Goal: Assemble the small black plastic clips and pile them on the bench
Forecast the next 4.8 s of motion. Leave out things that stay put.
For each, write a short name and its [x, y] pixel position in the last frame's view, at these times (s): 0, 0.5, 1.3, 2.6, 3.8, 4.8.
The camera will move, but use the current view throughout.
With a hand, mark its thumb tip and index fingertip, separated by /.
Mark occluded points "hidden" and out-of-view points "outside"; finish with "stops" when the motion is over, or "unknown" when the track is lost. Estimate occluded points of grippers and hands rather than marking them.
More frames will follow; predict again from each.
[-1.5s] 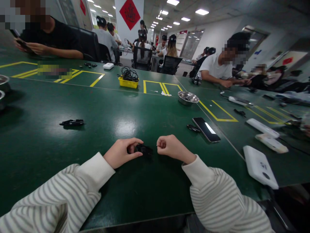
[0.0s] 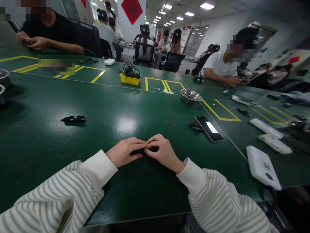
black plastic clip: [141, 151] [148, 149] [147, 148] [146, 148] [145, 148] [148, 146]
small metal pin: hidden hidden [160, 148] [160, 147] [147, 148] hidden
right hand: [146, 150]/[145, 150] [156, 139]/[154, 141] [160, 140]/[158, 141] [160, 145]/[159, 146] [151, 150]/[150, 152] [152, 153]/[149, 148]

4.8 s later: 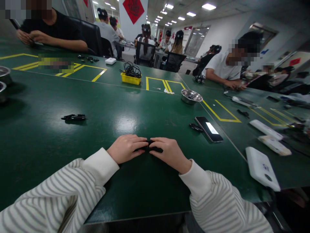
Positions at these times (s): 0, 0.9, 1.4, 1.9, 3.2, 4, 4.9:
black plastic clip: [148, 145] [179, 136] [184, 133] [185, 132] [185, 131] [188, 130] [193, 131]
black plastic clip: [74, 118] [74, 118] [74, 118] [67, 117] [102, 124] [148, 140] [145, 136]
left hand: [144, 150]/[148, 145] [178, 142]/[181, 137] [154, 133]/[158, 128] [74, 118]/[69, 108] [113, 128]/[108, 116] [151, 148]/[153, 134] [143, 139]/[145, 133]
right hand: [152, 152]/[149, 148] [181, 142]/[182, 140] [185, 137]/[185, 135] [175, 151]/[173, 151] [181, 136]/[182, 136] [183, 130]/[183, 132] [149, 141]/[149, 131]

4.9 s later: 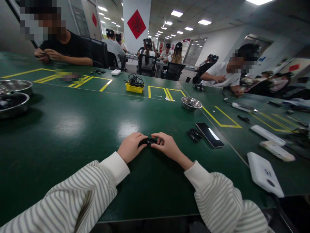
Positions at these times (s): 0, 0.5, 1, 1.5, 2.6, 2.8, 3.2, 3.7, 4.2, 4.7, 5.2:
black plastic clip: [148, 141] [149, 137] [143, 141] [143, 166] [144, 157] [147, 154] [145, 152] [143, 152] [142, 152] [147, 152] [148, 152]
small metal pin: hidden hidden [152, 144] hidden [151, 143] [154, 142] [148, 149] hidden hidden hidden hidden
left hand: [146, 144]/[148, 138] [147, 139]/[150, 132] [140, 144]/[138, 138] [140, 172]/[137, 165] [143, 161]/[147, 153] [145, 159]/[149, 150] [143, 157]/[148, 149] stops
right hand: [152, 146]/[151, 136] [150, 146]/[148, 135] [166, 166]/[163, 160] [150, 158]/[149, 143] [153, 143]/[153, 144] [159, 144]/[158, 145] [151, 150]/[150, 150] [147, 152]/[146, 153] [146, 153]/[146, 154] [154, 143]/[153, 143] [158, 145]/[158, 147]

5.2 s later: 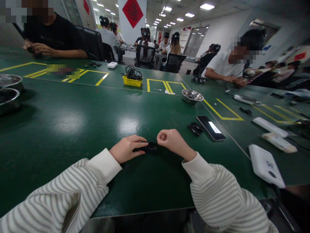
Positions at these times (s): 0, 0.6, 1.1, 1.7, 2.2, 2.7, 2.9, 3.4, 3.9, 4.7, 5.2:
black plastic clip: [148, 148] [145, 147] [145, 148] [145, 147] [145, 147] [147, 146] [148, 146] [147, 146] [147, 145] [148, 145] [176, 137]
left hand: [144, 151]/[149, 145] [144, 151]/[149, 145] [144, 151]/[149, 145] [144, 151]/[149, 145] [144, 151]/[149, 145] [143, 151]/[147, 145] [144, 151]/[148, 144] [143, 151]/[147, 145] [143, 150]/[147, 144] [144, 148]/[147, 143] [171, 142]/[174, 138]
right hand: [159, 140]/[158, 141] [148, 145]/[147, 147] [149, 146]/[148, 148] [148, 148]/[147, 148] [147, 148]/[147, 149] [160, 138]/[159, 137] [162, 139]/[161, 138] [160, 142]/[159, 142] [150, 147]/[150, 149] [150, 150]/[148, 146] [178, 143]/[175, 140]

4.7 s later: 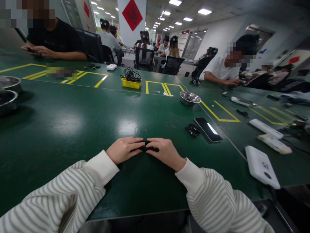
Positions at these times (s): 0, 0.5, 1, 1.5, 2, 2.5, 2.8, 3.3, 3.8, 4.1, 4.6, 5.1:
black plastic clip: [146, 146] [173, 139] [191, 137] [195, 137] stops
black plastic clip: [195, 129] [195, 129] [195, 129] [194, 127] [162, 128] [144, 136] [144, 133] [137, 129] [144, 149] [144, 149] [142, 147] [141, 147]
left hand: [141, 150]/[145, 145] [169, 144]/[172, 140] [183, 142]/[190, 135] [165, 150]/[171, 141] [143, 145]/[148, 136] [138, 139]/[141, 134] [140, 134]/[143, 127] [139, 133]/[140, 127] [142, 153]/[144, 145] [141, 152]/[147, 143] stops
right hand: [148, 152]/[146, 148] [175, 144]/[173, 142] [195, 143]/[197, 141] [196, 127]/[194, 128] [164, 129]/[162, 129] [149, 140]/[148, 132] [148, 140]/[147, 132] [152, 136]/[150, 132] [154, 142]/[154, 143] [164, 150]/[162, 151] [147, 147]/[145, 148] [146, 147]/[144, 148]

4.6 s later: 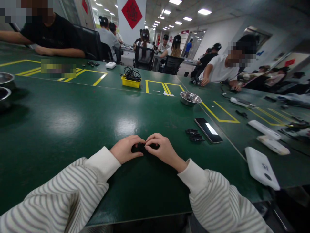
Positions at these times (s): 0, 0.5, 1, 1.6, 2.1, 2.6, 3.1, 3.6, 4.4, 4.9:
small metal pin: hidden hidden hidden [150, 138] [165, 145] [148, 146] hidden hidden hidden hidden
right hand: [147, 148]/[146, 148] [146, 148]/[145, 149] [146, 149]/[145, 150] [153, 138]/[152, 138] [167, 147]/[166, 149] [150, 148]/[149, 149] [148, 150]/[148, 151] [148, 150]/[148, 151] [156, 138]/[156, 139] [153, 146]/[152, 148]

